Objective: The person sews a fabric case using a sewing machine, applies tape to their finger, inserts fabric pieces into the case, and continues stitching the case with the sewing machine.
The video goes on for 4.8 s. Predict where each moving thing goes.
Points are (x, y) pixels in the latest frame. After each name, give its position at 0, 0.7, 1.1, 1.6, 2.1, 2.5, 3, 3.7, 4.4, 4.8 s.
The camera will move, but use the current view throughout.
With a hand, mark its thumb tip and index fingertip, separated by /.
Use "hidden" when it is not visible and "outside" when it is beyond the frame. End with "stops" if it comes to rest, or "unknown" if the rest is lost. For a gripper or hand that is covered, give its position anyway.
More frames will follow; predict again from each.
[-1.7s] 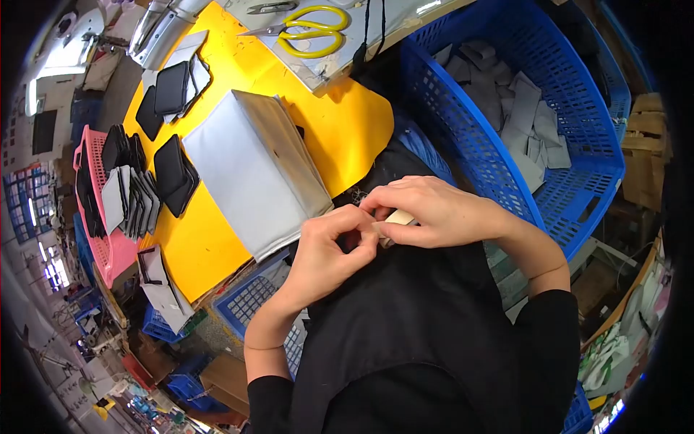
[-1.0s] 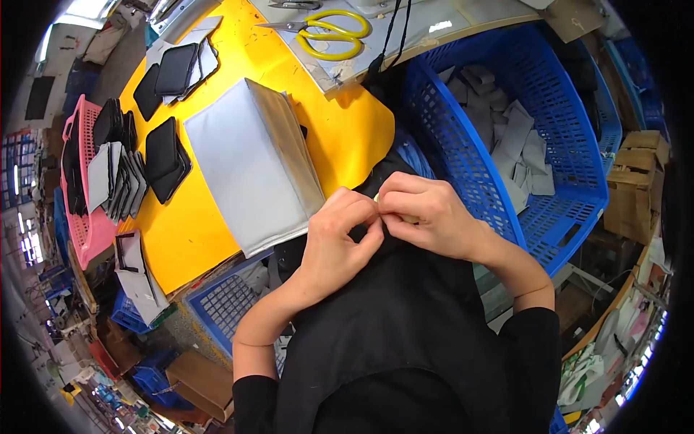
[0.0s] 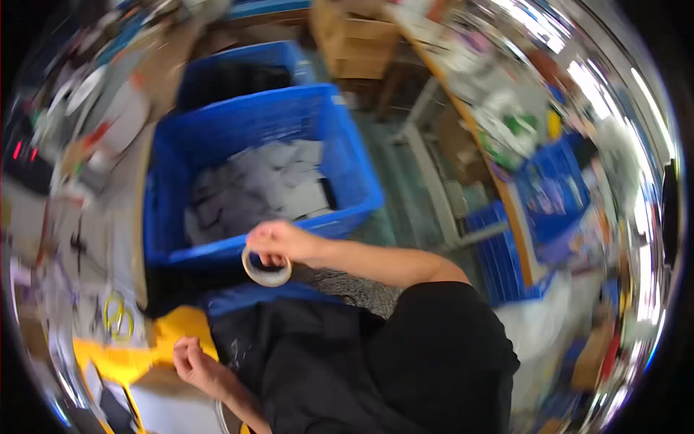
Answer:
black fabric panel with gray flap: (114, 409) (114, 409) (114, 409) (114, 409) (114, 409) (114, 409) (114, 409) (114, 409) (114, 405) outside
left hand: (190, 341)/(193, 346) (209, 327)/(217, 332) (223, 375)/(220, 357) (192, 405)/(194, 378) (178, 414)/(172, 385) (161, 425)/(149, 400) outside/(137, 431) outside (119, 423)/(120, 424) outside
right hand: (253, 246)/(251, 246) (493, 104)/(497, 101) (232, 340)/(213, 334) (202, 393)/(177, 389) (165, 393)/(161, 390) (140, 396)/(152, 403) (114, 403)/(128, 409) (142, 382)/(147, 380) (115, 408)/(119, 405) outside

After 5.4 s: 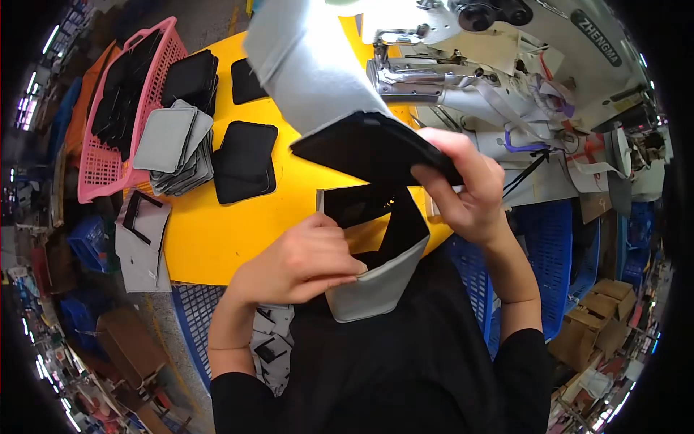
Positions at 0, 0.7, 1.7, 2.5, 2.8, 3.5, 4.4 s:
gray fabric case: (374, 255) (360, 263) (359, 263) (336, 222) (314, 163) (295, 122) (290, 113)
black fabric panel with gray flap: (369, 146) (355, 216) (355, 218) hidden hidden hidden hidden
left hand: (349, 278)/(354, 269) (330, 237)/(326, 227) (334, 233)/(331, 222) (346, 135)/(336, 141) (358, 69)/(351, 76) (348, 43)/(351, 25) (220, 154)/(204, 138)
right hand: (415, 169)/(413, 138) (406, 228)/(396, 218) (388, 226)/(396, 213) (391, 160)/(399, 174) (400, 112)/(409, 136) (400, 93)/(402, 118) (394, 106)/(389, 125)

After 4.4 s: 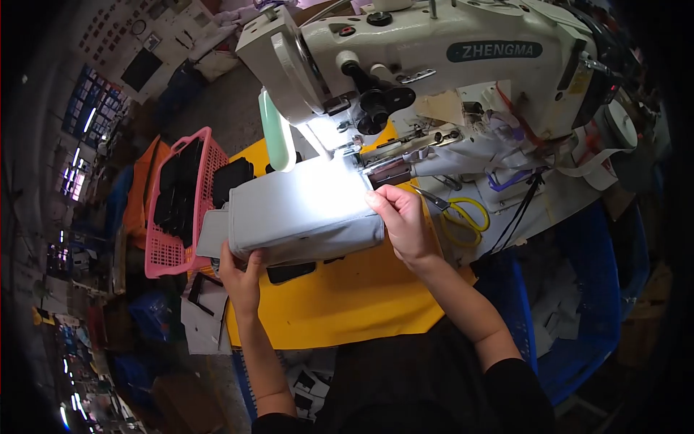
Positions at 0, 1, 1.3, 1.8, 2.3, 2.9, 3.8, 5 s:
gray fabric case: (306, 212) (290, 196) (299, 194) (283, 184) (277, 187) (282, 196) (280, 195) (298, 217)
left hand: (259, 248)/(247, 236) (227, 202)/(220, 202) (236, 196)/(233, 194) (216, 191)/(205, 186) (348, 222)/(345, 206) (343, 219)/(348, 199) (356, 223)/(368, 203) (359, 269)/(348, 259)
right hand: (369, 194)/(370, 210) (357, 155)/(350, 145) (352, 218)/(360, 203) (321, 201)/(320, 194) (342, 216)/(341, 214) (352, 220)/(361, 216) (345, 218)/(349, 215) (363, 210)/(368, 216)

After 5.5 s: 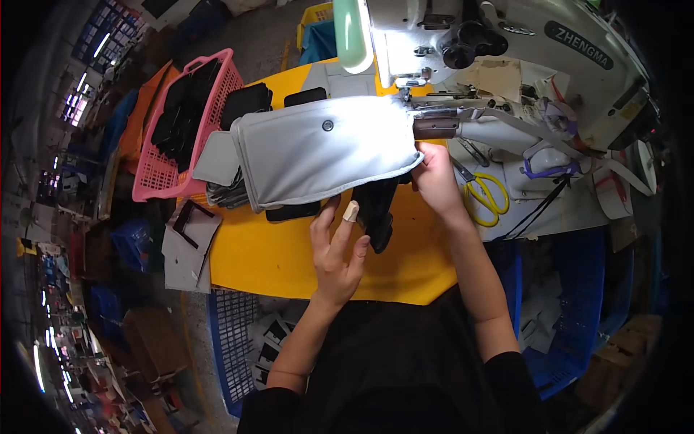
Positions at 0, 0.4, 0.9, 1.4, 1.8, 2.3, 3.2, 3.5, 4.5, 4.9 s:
gray fabric case: (325, 150) (327, 149) (327, 150) (330, 148) (323, 135) (325, 136) (316, 106) (324, 106) (317, 112) (312, 107)
left hand: (363, 234)/(349, 204) (354, 227)/(356, 220) (342, 220)/(343, 228) (342, 211)/(353, 205) (376, 161)/(371, 145) (376, 141)/(386, 149) (387, 133)/(381, 139) (400, 131)/(398, 130) (400, 121)/(402, 122) (403, 117)/(400, 125)
right hand: (398, 154)/(400, 165) (404, 153)/(399, 164) (398, 152)/(400, 164) (403, 153)/(400, 164) (399, 150)/(405, 154) (410, 159)/(420, 164) (403, 150)/(415, 138) (415, 146)/(421, 145) (414, 133)/(417, 139) (412, 124)/(406, 138)

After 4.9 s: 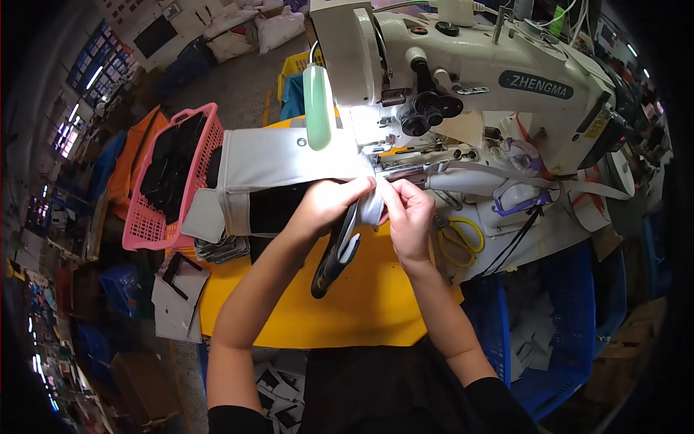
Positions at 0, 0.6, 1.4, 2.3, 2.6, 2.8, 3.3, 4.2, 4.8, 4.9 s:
gray fabric case: (291, 174) (286, 157) (284, 166) (281, 182) (281, 186) (280, 189) (285, 191) (294, 193) (309, 197) (306, 197)
yellow-handled scissors: (459, 238) (459, 238) (459, 238) (459, 238) (459, 238) (459, 238) (459, 238) (459, 238) (459, 238) (480, 236)
left hand: (372, 179)/(372, 185) (371, 170)/(369, 177) (315, 201)/(315, 198) (344, 221)/(366, 199) (345, 223)/(365, 200) (346, 223)/(367, 201) (343, 216)/(372, 196) (362, 220)/(369, 214) (279, 165)/(274, 165) (285, 173)/(284, 176)
right hand: (382, 184)/(377, 197) (354, 211)/(362, 214) (359, 206)/(363, 217) (357, 206)/(360, 216) (357, 211)/(357, 220) (356, 211)/(357, 222) (370, 200)/(362, 215) (390, 211)/(393, 212) (434, 216)/(432, 212) (442, 213)/(440, 208)

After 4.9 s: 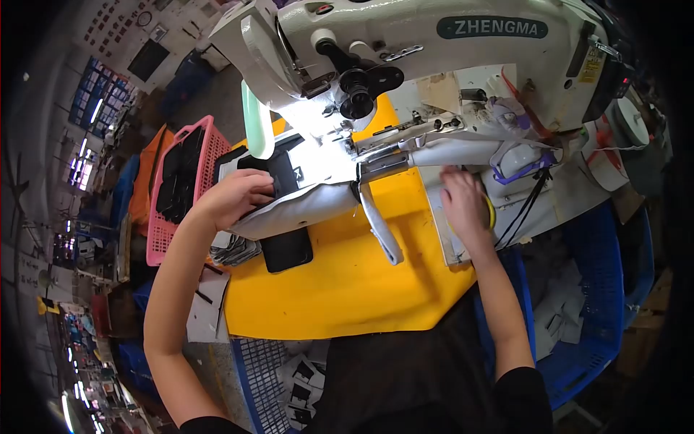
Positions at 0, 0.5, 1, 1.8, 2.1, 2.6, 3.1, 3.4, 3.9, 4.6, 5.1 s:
gray fabric case: (293, 193) (286, 192) (282, 190) (281, 195) (278, 197) (276, 183) (285, 174) (278, 179) (281, 184) (281, 199) (288, 204)
yellow-handled scissors: (485, 208) (468, 205) stops
small metal thread snips: (451, 171) (432, 172) (410, 173) hidden hidden (411, 179) (411, 179) (411, 179) hidden hidden hidden
left hand: (267, 175)/(270, 177) (255, 130)/(276, 127) (322, 217)/(328, 175) (330, 196)/(340, 176) (348, 179)/(347, 179) (350, 187)/(341, 168) (337, 183)/(346, 152) (348, 183)/(347, 168) (352, 166)/(336, 168) (318, 233)/(324, 220) (323, 228)/(334, 216)
right hand: (440, 189)/(437, 183) (369, 209)/(376, 195) (382, 183)/(392, 172) (362, 180)/(365, 181) (365, 184)/(364, 187) (358, 191)/(365, 191) (343, 188)/(347, 187) (348, 189)/(347, 191) (351, 193)/(345, 206) (363, 186)/(365, 201) (367, 184)/(367, 196)

